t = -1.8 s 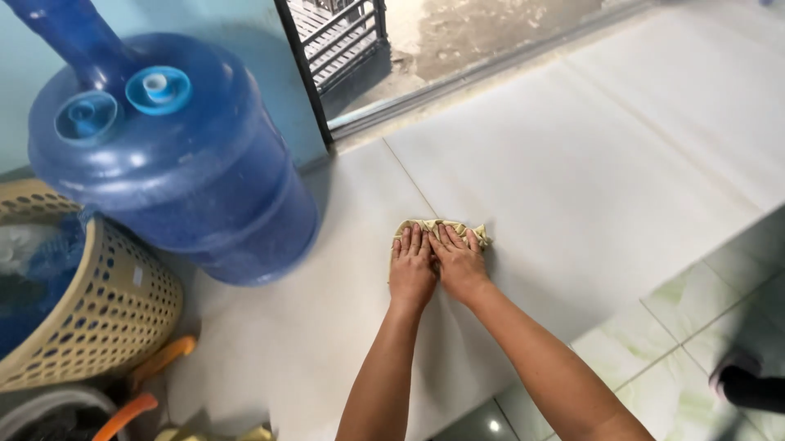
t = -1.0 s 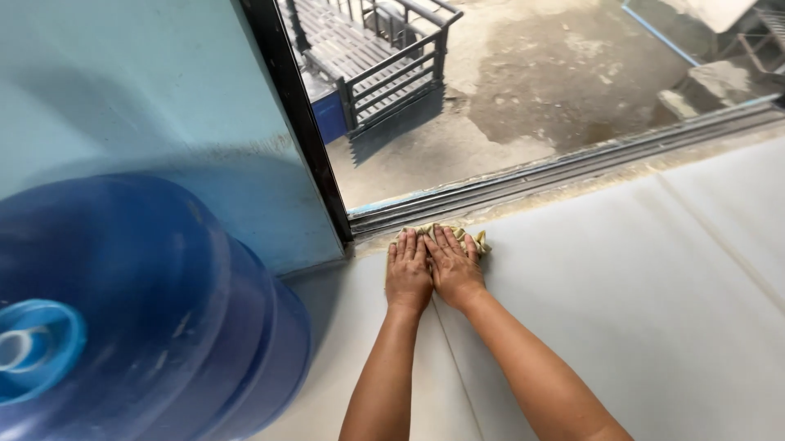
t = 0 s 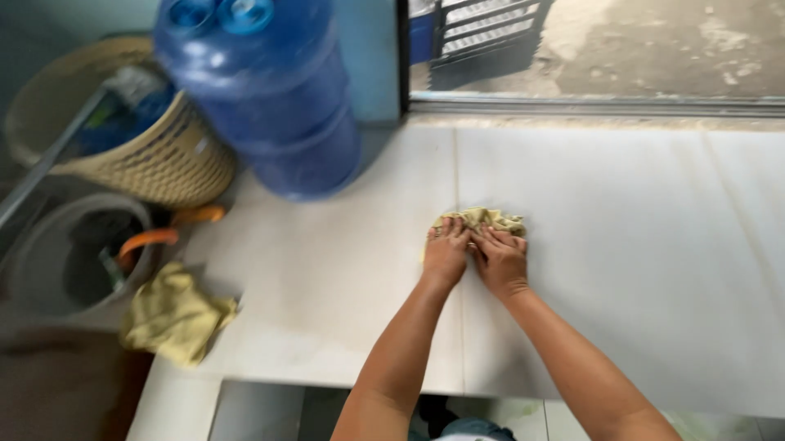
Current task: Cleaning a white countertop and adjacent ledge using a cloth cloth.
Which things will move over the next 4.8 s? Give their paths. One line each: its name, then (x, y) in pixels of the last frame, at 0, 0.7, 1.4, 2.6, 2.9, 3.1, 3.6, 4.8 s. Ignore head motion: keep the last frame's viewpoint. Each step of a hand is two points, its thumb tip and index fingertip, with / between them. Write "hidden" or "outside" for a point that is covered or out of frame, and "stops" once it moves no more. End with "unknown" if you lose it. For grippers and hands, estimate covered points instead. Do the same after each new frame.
yellow cleaning cloth: (477, 227) outside (158, 398) (170, 309) (150, 298) (175, 327) (148, 370) outside
left hand: (468, 247)/(466, 230) outside/(257, 431) (176, 433)/(152, 419) (183, 346)/(163, 327) (167, 333)/(147, 321) (200, 375)/(183, 355) (172, 410)/(147, 396) outside
right hand: (472, 248)/(472, 233) outside (193, 412)/(158, 416) (191, 326)/(160, 326) (163, 324)/(130, 321) (207, 346)/(179, 353) (167, 386)/(136, 392) outside

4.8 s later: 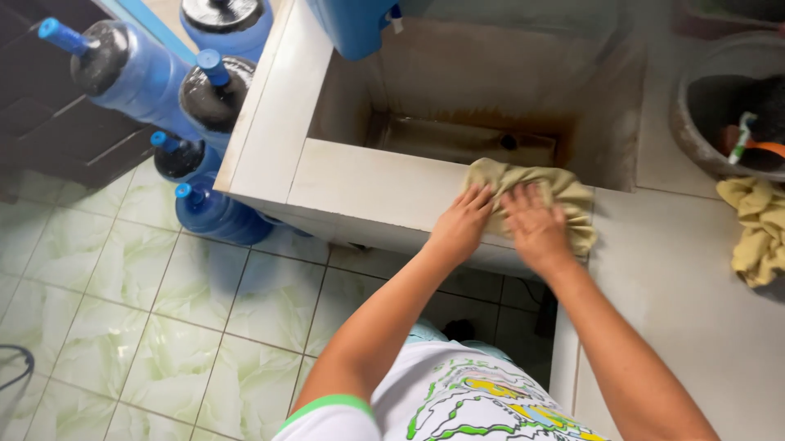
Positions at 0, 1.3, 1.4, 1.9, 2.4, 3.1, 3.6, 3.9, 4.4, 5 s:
yellow cleaning cloth: (530, 196) (452, 213) (453, 208) (416, 206) (394, 162) (299, 205) (329, 184) (332, 177) (352, 150) (353, 197)
left hand: (479, 220)/(492, 200) (402, 251)/(422, 226) (410, 246)/(427, 219) (372, 241)/(390, 222) (355, 195)/(362, 171) (264, 174)/(258, 181) (313, 195)/(321, 176) (324, 182)/(335, 161) (339, 160)/(351, 138) (336, 204)/(347, 190)
right hand: (509, 218)/(504, 194) (428, 243)/(429, 221) (433, 236)/(433, 212) (400, 234)/(397, 217) (364, 186)/(364, 163) (338, 202)/(306, 182) (340, 188)/(334, 160) (343, 183)/(342, 155) (365, 162)/(361, 136) (375, 221)/(366, 192)

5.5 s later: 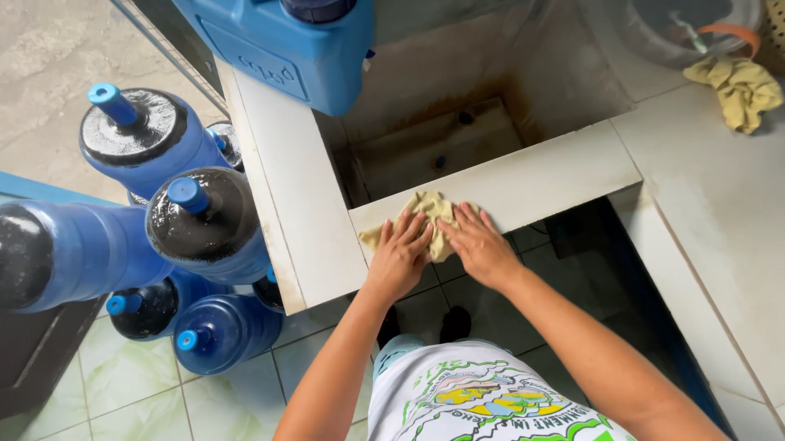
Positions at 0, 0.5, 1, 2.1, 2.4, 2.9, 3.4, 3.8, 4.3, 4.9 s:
yellow cleaning cloth: (427, 223) (424, 237) (382, 251) (319, 222) (313, 194) (346, 317) (320, 276) (314, 234) (278, 143) (302, 202)
left hand: (424, 256)/(431, 225) (408, 268)/(421, 249) (366, 260)/(370, 254) (304, 219)/(304, 219) (303, 193)/(302, 193) (326, 328)/(328, 322) (314, 288)/(293, 260) (310, 250)/(302, 226) (269, 158)/(264, 134) (289, 246)/(298, 221)
right hand: (454, 241)/(439, 220) (456, 260)/(436, 243) (405, 261)/(383, 244) (338, 230)/(316, 216) (332, 208)/(309, 191) (369, 314)/(343, 312) (349, 282)/(331, 260) (325, 259)/(312, 237) (275, 166)/(266, 144) (325, 233)/(304, 224)

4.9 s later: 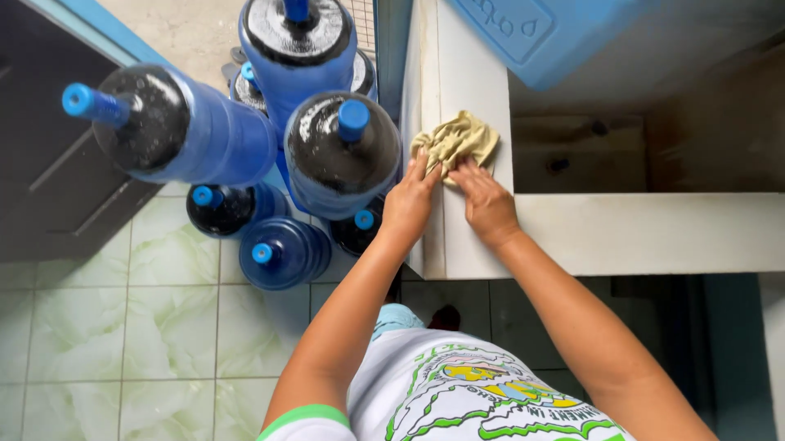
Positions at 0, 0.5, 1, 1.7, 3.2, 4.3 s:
yellow cleaning cloth: (455, 146) (465, 267) (451, 205) (420, 124) (496, 332) (498, 259)
left hand: (421, 191)/(439, 166) (436, 318)/(451, 286) (443, 219)/(428, 192) (427, 142)/(419, 133) (499, 339)/(526, 338) (493, 248)/(504, 240)
right hand: (471, 188)/(453, 171) (489, 310)/(470, 295) (450, 227)/(439, 199) (419, 109)/(414, 89) (499, 324)/(484, 310) (472, 264)/(482, 261)

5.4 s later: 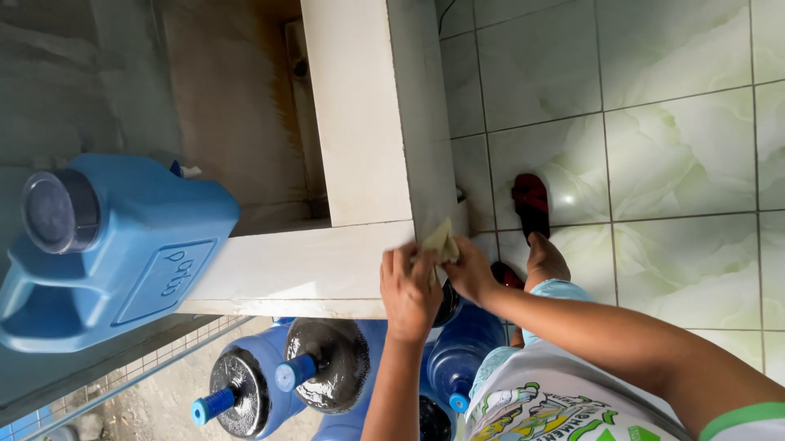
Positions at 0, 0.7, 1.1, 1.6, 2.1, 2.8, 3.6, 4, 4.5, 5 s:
yellow cleaning cloth: (439, 246) (451, 136) (425, 4) (441, 57) (474, 224) (456, 165) (459, 201) (443, 118) (441, 201) (433, 292)
left hand: (429, 268)/(433, 254) (443, 135)/(441, 118) outside outside (488, 262)/(481, 239) (496, 225)/(483, 210) (444, 183)/(450, 169) (451, 128)/(456, 114) (446, 219)/(450, 204) (436, 305)/(434, 292)
right hand: (441, 262)/(438, 246) (445, 155)/(447, 139) (413, 19)/(418, 10) (440, 75)/(432, 64) (472, 238)/(469, 229) (466, 165)/(452, 154) (469, 216)/(453, 200) (457, 120)/(441, 106) (439, 216)/(437, 201) (431, 306)/(427, 295)

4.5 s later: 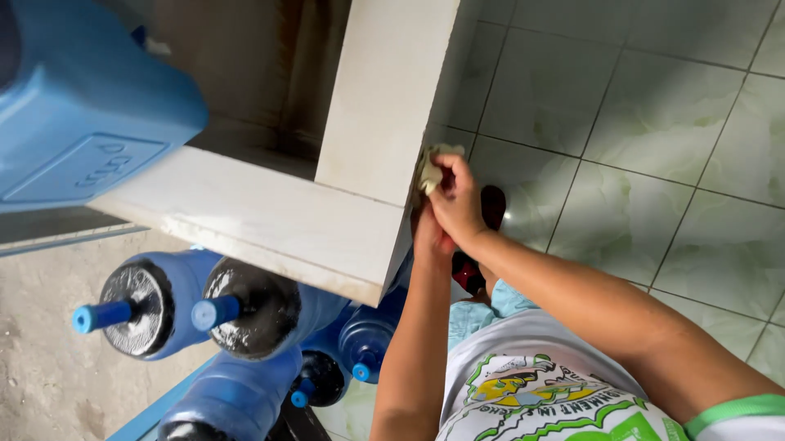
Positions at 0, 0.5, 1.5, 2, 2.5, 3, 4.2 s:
yellow cleaning cloth: (433, 168) (397, 260) (481, 22) (411, 215) (413, 195) outside (419, 210)
left hand: (431, 190)/(439, 176) (396, 274)/(398, 261) (483, 42)/(474, 41) (410, 229)/(412, 219) (419, 204)/(414, 196) outside/(457, 4) (423, 210)/(414, 208)
right hand: (428, 180)/(431, 163) (393, 273)/(392, 260) (480, 24)/(487, 2) (410, 226)/(413, 207) (416, 193)/(417, 181) outside (431, 200)/(423, 190)

